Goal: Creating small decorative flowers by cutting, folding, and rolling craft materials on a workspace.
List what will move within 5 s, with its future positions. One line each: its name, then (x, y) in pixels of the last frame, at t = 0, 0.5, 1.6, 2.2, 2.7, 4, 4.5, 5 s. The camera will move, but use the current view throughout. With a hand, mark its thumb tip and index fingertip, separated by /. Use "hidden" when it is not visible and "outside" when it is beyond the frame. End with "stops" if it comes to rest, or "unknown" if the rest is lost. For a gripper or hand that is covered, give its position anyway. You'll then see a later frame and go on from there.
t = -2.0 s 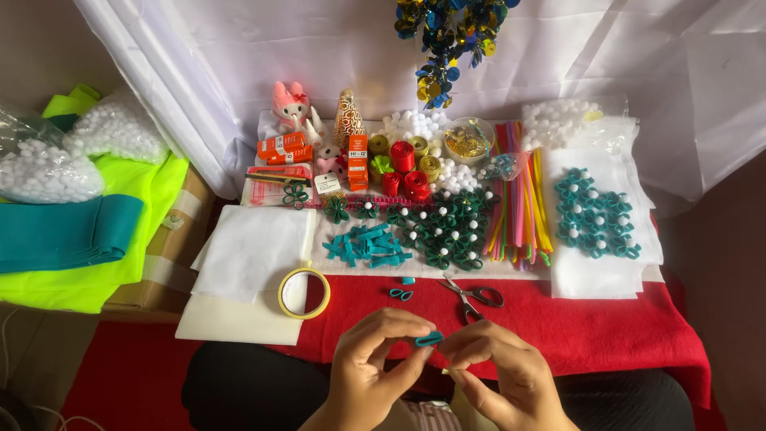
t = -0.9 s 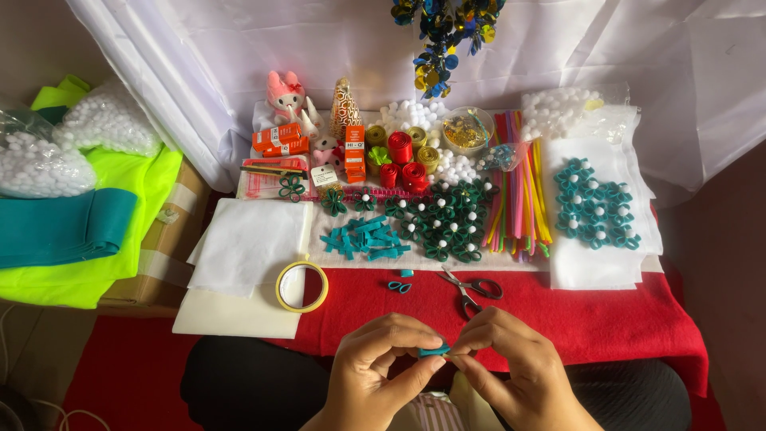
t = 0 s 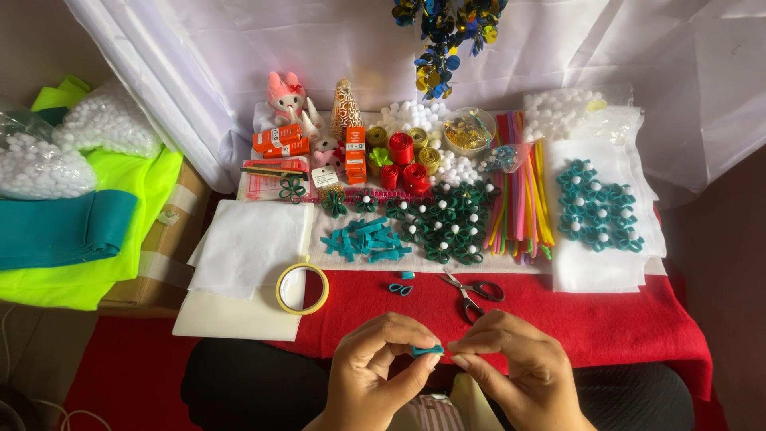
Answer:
teal ribbon petal cluster: (427, 351) (430, 348) (384, 322) (428, 349) (437, 351) (433, 351) (437, 363) (433, 364)
teal ribbon loop: (406, 291) (406, 291) (411, 302) (427, 378) (441, 372) (435, 355) (438, 367) (435, 368)
left hand: (439, 355)/(433, 350) (438, 360)/(434, 344) (388, 329)/(389, 321) (419, 360)/(422, 355) (430, 365)/(434, 355) (430, 360)/(430, 350) (434, 372)/(432, 355) (427, 371)/(428, 362)
right hand: (456, 361)/(453, 356) (449, 352)/(450, 349) (418, 309)/(415, 302) (438, 381)/(437, 365) (450, 370)/(466, 362) (437, 362)/(441, 338) (437, 375)/(439, 361) (437, 381)/(439, 361)

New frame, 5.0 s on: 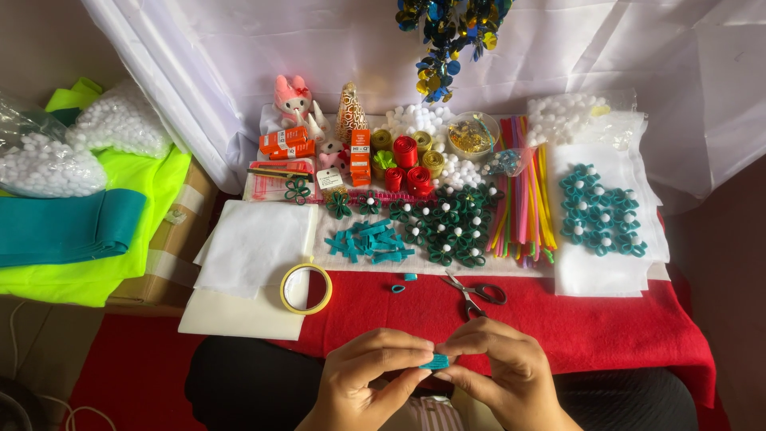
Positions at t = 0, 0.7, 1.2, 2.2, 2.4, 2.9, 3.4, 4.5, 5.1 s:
teal ribbon petal cluster: (436, 362) (430, 354) (414, 300) stops
yellow tape roll: (306, 289) (306, 289) (306, 289) (312, 286) (315, 284) (360, 333) (429, 414) (442, 421) (439, 418)
black-handled scissors: (472, 293) (472, 293) (472, 293) (475, 312) (471, 310) (481, 322) (538, 395) (515, 421) (510, 417)
left hand: (430, 368)/(430, 358) (427, 368)/(422, 338) (409, 315)/(405, 297) (339, 297)/(312, 254) (333, 299)/(310, 255) (371, 374)/(361, 304) outside/(441, 385) outside/(458, 385) outside/(456, 384)
right hand: (439, 378)/(441, 359) (439, 373)/(441, 354) (452, 308)/(453, 293) (477, 339)/(495, 310) (469, 342)/(488, 307) (493, 344)/(484, 329) (544, 424)/(521, 391) outside/(564, 427) outside/(563, 422)

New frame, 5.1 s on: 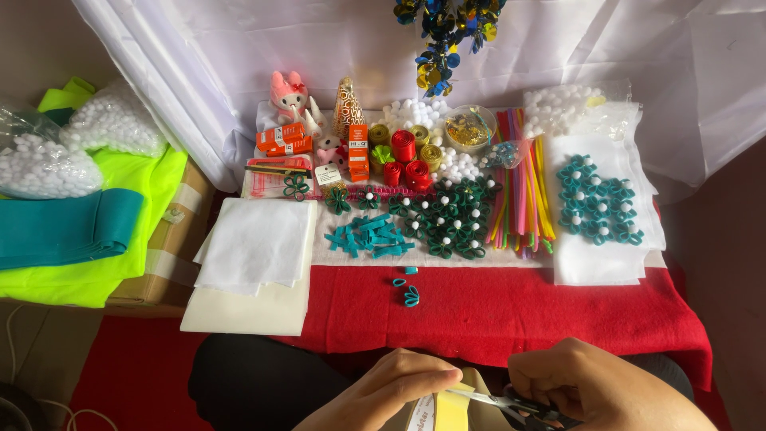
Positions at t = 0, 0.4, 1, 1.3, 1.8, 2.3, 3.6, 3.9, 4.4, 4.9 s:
yellow tape roll: (439, 408) (437, 406) (436, 408) (436, 406) (437, 406) (369, 301) (327, 295) stops
black-handled scissors: (509, 405) (508, 403) (508, 402) (508, 400) (508, 388) (489, 346) (465, 364) (462, 355) (457, 367) (458, 368)
small strip of yellow tape: hidden hidden hidden hidden hidden (449, 320) (423, 351) (413, 316) (426, 318) (426, 316)
left hand: outside/(455, 375) outside/(454, 374) outside/(452, 377) outside/(451, 376) outside/(451, 372) (395, 327)/(362, 247) (416, 343)/(416, 349) (398, 318)/(404, 315) (406, 332)/(421, 323) (407, 330)/(420, 320)
right hand: outside/(561, 410) outside/(561, 409) outside/(563, 408) outside/(559, 406) (497, 426)/(554, 401) (482, 374)/(503, 351) (475, 386)/(472, 361) (459, 386)/(470, 367) (452, 397)/(458, 383) (450, 394)/(460, 380)

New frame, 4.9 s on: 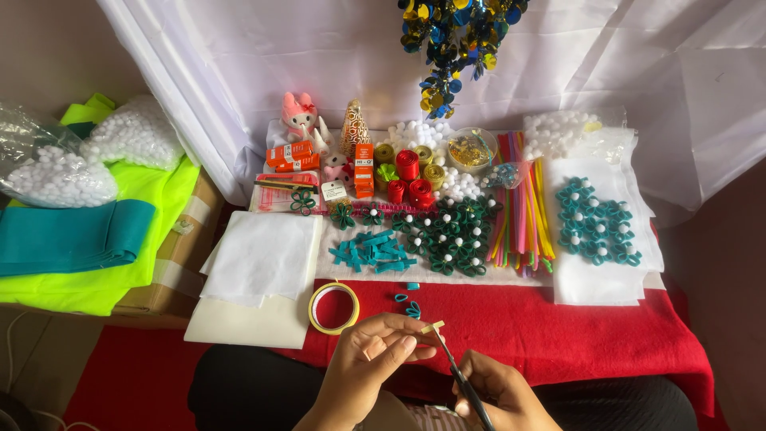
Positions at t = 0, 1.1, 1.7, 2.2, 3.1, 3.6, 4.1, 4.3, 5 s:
black-handled scissors: (462, 381) (460, 381) (459, 378) (457, 349) (466, 303) (468, 296) stops
small strip of yellow tape: (432, 327) (431, 327) (431, 328) (407, 308) (407, 315) (429, 321) (427, 327) (426, 331) (423, 334)
left hand: (414, 340)/(426, 330) (413, 339)/(425, 332) (414, 338)/(427, 333) (402, 325)/(409, 312) (395, 329)/(406, 319) (415, 333)/(427, 327) (417, 334)/(425, 327) (422, 333)/(426, 331) (415, 331)/(422, 333)
right hand: (454, 407)/(464, 394) (449, 406)/(462, 394) (444, 403)/(463, 393) (443, 378)/(470, 362) (468, 316)/(465, 297) (445, 359)/(445, 319) (439, 363)/(437, 333) (437, 364)/(435, 334) (447, 370)/(436, 361)

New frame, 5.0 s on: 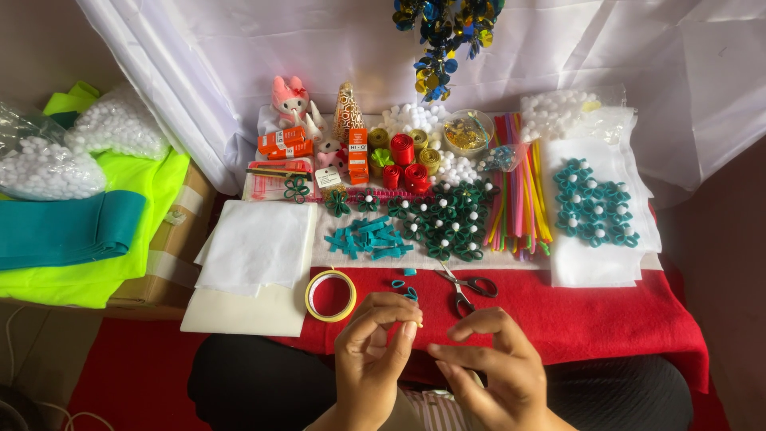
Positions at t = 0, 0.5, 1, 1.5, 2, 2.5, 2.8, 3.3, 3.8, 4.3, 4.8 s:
teal ribbon petal cluster: (410, 295) (410, 295) (410, 295) (410, 295) (410, 295) (418, 298) (423, 292) (434, 335) (432, 340) (435, 333) (434, 331)
small strip of yellow tape: (419, 324) (430, 330) (432, 332) (437, 341) (469, 321) (472, 325) (466, 338) (453, 359) (451, 354) stops
left hand: (412, 322)/(418, 323) (422, 331)/(429, 326) (426, 332)/(431, 327) (418, 338)/(428, 326) (420, 310)/(424, 284) (412, 304)/(422, 282) (426, 309)/(426, 289) (439, 354)/(446, 335) stops
right hand: (444, 360)/(433, 351) (440, 337)/(433, 331) (440, 334)/(438, 336) (446, 340)/(446, 347) (478, 325)/(477, 327) (482, 328)/(480, 333) (474, 338)/(475, 345) (465, 362)/(463, 365) (460, 358)/(458, 353) stops

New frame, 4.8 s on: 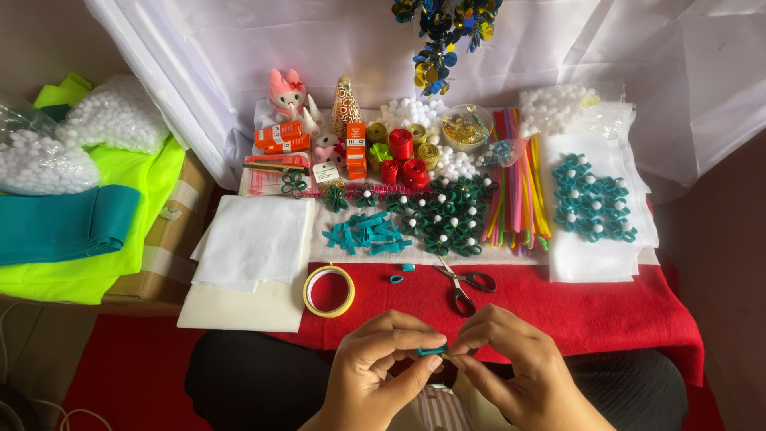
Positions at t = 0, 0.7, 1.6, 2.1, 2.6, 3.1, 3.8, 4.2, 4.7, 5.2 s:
teal ribbon petal cluster: (432, 351) (436, 348) (429, 342) (432, 336) (423, 336) (335, 294) (311, 284) (334, 312) (408, 403) outside
teal ribbon loop: (395, 279) (395, 279) (395, 279) (395, 279) (395, 279) (395, 279) (387, 284) (406, 292) (453, 325) (465, 360)
left hand: (440, 360)/(445, 343) (441, 359)/(444, 347) (439, 359)/(439, 349) (440, 360)/(441, 348) (437, 359)/(438, 347) (360, 321)/(365, 304) (363, 320)/(370, 304) (379, 325)/(386, 311) (403, 347)/(412, 334) (410, 362)/(419, 348)
right hand: (454, 358)/(453, 355) (455, 356)/(456, 354) (453, 360)/(450, 354) (452, 361)/(451, 354) (448, 357)/(449, 354) (432, 274)/(430, 271) (400, 286)/(398, 283) (422, 293)/(417, 291) (458, 309)/(456, 308) (462, 333)/(460, 320)

